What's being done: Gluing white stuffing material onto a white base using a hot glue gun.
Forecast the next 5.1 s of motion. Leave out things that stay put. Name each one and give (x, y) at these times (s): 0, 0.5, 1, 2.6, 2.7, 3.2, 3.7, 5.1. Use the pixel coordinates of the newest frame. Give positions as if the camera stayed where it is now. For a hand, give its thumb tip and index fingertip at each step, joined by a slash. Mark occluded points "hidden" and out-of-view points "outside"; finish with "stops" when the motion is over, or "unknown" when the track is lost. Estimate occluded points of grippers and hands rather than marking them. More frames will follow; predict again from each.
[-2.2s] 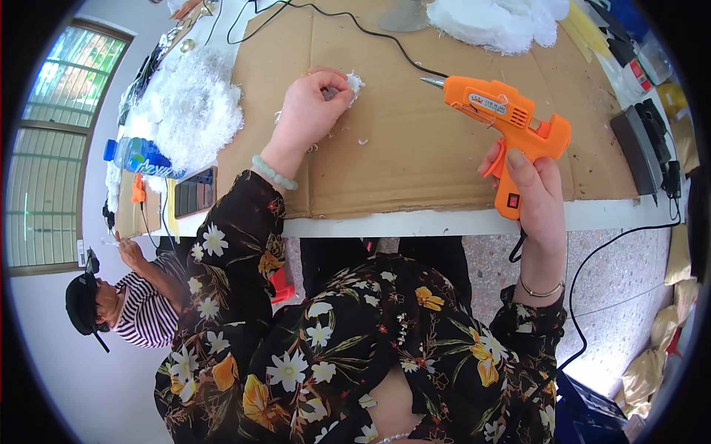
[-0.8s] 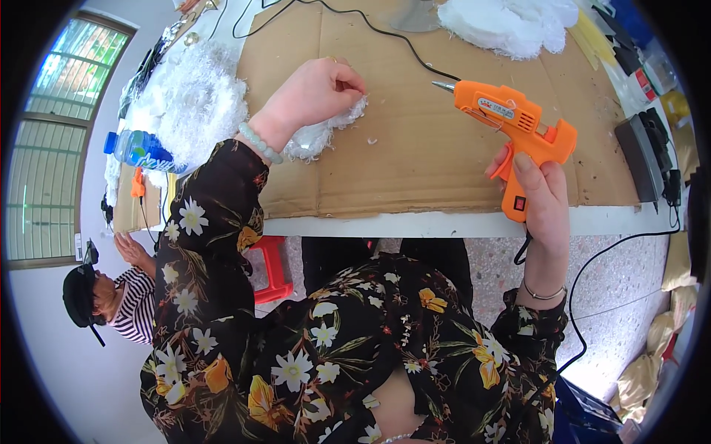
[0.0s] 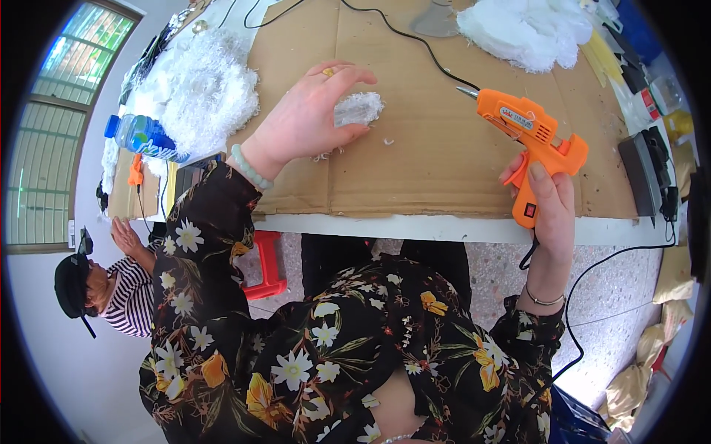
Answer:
folded fluffy white fabric piece: (350, 111) (354, 109) (359, 109) (333, 116) (356, 105) (352, 97) stops
left hand: (359, 121)/(373, 84) (363, 123)/(376, 89) (365, 124)/(381, 86) (323, 89)/(330, 67) (347, 108)/(355, 81) (370, 138)/(387, 105) (374, 117)/(382, 84) (365, 139)/(370, 104)

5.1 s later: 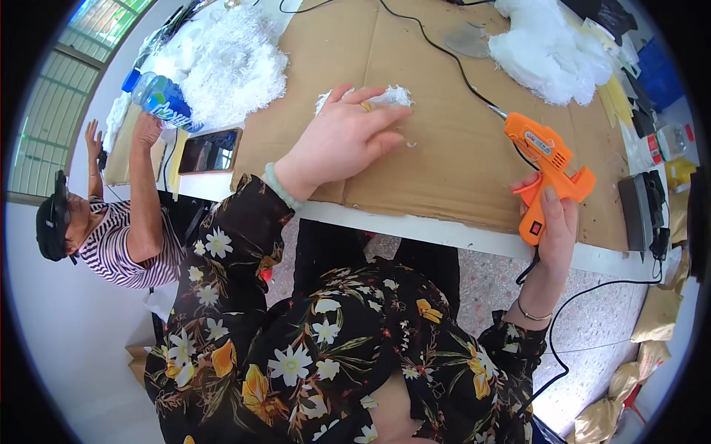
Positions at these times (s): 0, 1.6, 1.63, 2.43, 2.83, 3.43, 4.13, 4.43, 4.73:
folded fluffy white fabric piece: (383, 98) (379, 99) (378, 98) (360, 110) (360, 110) (362, 111) stops
left hand: (392, 141)/(403, 109) (378, 143)/(386, 124) (378, 141)/(386, 122) (327, 93)/(337, 72) (310, 85)/(318, 67) (329, 127)/(345, 91) (329, 122)/(356, 94) stops

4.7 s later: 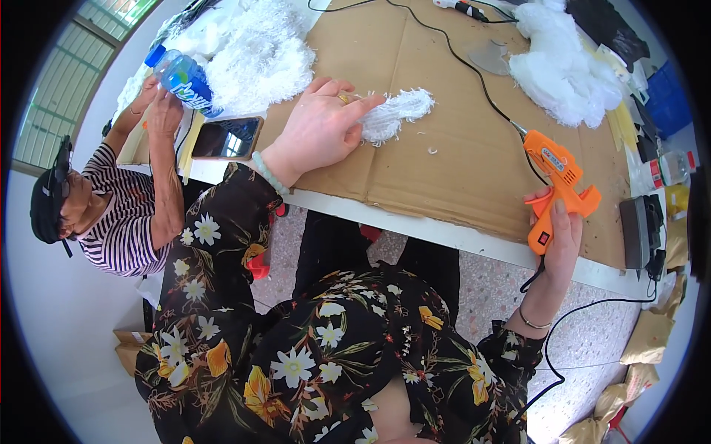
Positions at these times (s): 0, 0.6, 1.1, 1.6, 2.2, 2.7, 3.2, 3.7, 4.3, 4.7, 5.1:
folded fluffy white fabric piece: (390, 113) (390, 114) (393, 114) (388, 109) (394, 109) (398, 95) (347, 60) (348, 89) (300, 71) (302, 66) (291, 73)
left hand: (351, 121)/(380, 97) (350, 123)/(379, 98) (357, 114)/(390, 94) (348, 102)/(368, 78) (370, 135)/(374, 120) (372, 122)/(395, 110) (320, 69)/(327, 51) (314, 94)/(324, 74) (291, 77)/(300, 61) (296, 74)/(293, 71) (268, 31)/(267, 31)

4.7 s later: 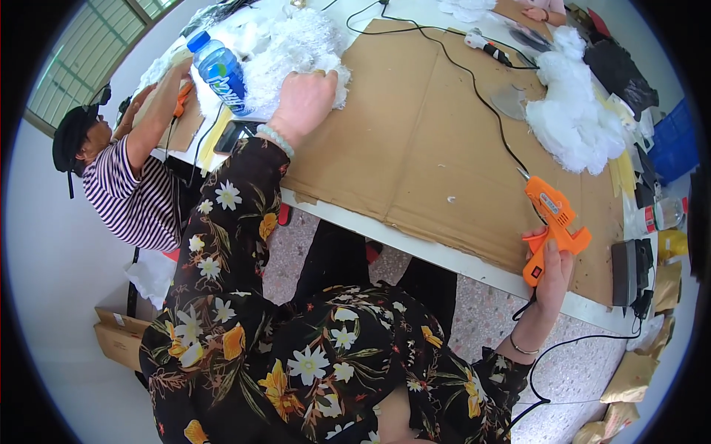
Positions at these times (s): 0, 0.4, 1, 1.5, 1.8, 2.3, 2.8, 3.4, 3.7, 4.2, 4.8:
orange hot glue gun: (557, 219) (557, 219) (612, 254) (607, 260) (605, 261) (605, 260) (627, 255) (624, 158) (623, 156) (611, 150) (611, 152)
flat ribbed white fabric cutout: hidden hidden hidden hidden hidden (563, 152) (562, 145) (565, 148) (566, 148) (560, 138) (425, 38)
left hand: (327, 89)/(325, 85) (311, 43)/(309, 42) (456, 92)/(456, 93) (555, 135)/(558, 125) (573, 141)/(568, 127) (574, 144)/(570, 138) (570, 117)/(568, 115) (568, 122)/(569, 121) (570, 114)/(567, 119) (557, 104)/(557, 98) (409, 10)/(411, 4)
right hand: (551, 238)/(541, 226) (551, 239)/(540, 227) (607, 272)/(594, 246) (603, 275)/(593, 254) (601, 273)/(589, 253) (601, 276)/(589, 254) (622, 268)/(611, 242) (621, 153)/(612, 142) (618, 153)/(610, 144) (604, 148)/(599, 142) (604, 150)/(598, 143)

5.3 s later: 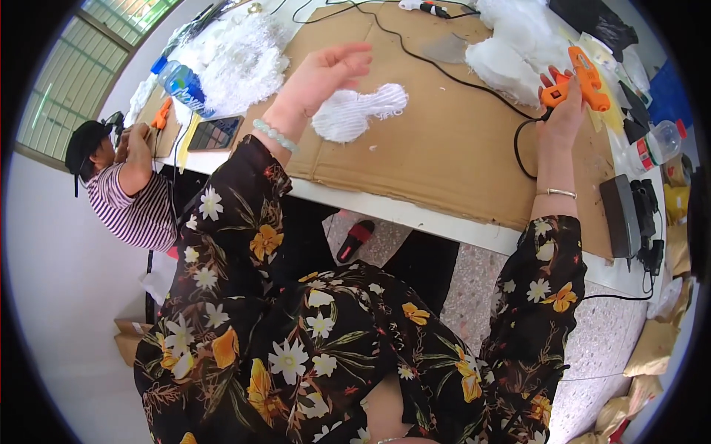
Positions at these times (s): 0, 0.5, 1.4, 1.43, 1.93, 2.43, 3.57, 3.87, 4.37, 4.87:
flat ribbed white fabric cutout: (355, 111) (370, 105) (411, 112) (413, 112) (387, 122) stops
left hand: (361, 60)/(368, 55) (365, 118)/(359, 104) (402, 126)/(409, 112) (404, 124)/(410, 110) (386, 117)/(393, 96) (402, 158)/(420, 126) (416, 357)/(416, 367) (396, 373)/(403, 382) (391, 369)/(400, 374) (509, 371)/(509, 354)

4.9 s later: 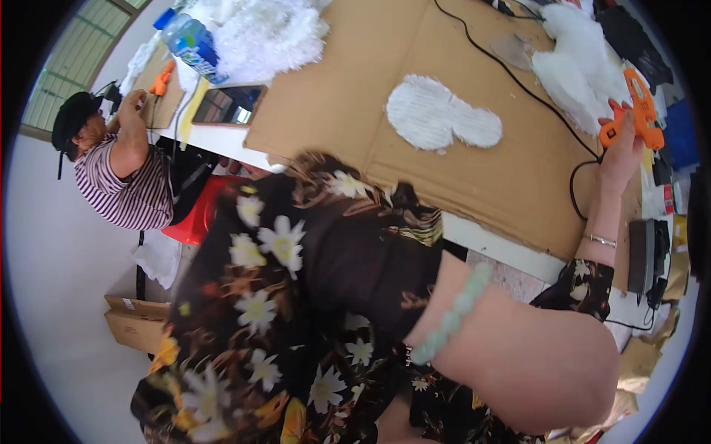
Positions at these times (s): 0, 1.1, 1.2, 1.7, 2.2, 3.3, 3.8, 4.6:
left hand: (546, 413)/(550, 399) (471, 280)/(493, 285) (480, 128)/(502, 139) (499, 38)/(490, 29) (505, 49)/(504, 23) (428, 82)/(441, 78) (427, 91)/(436, 87) (422, 100)/(436, 83)

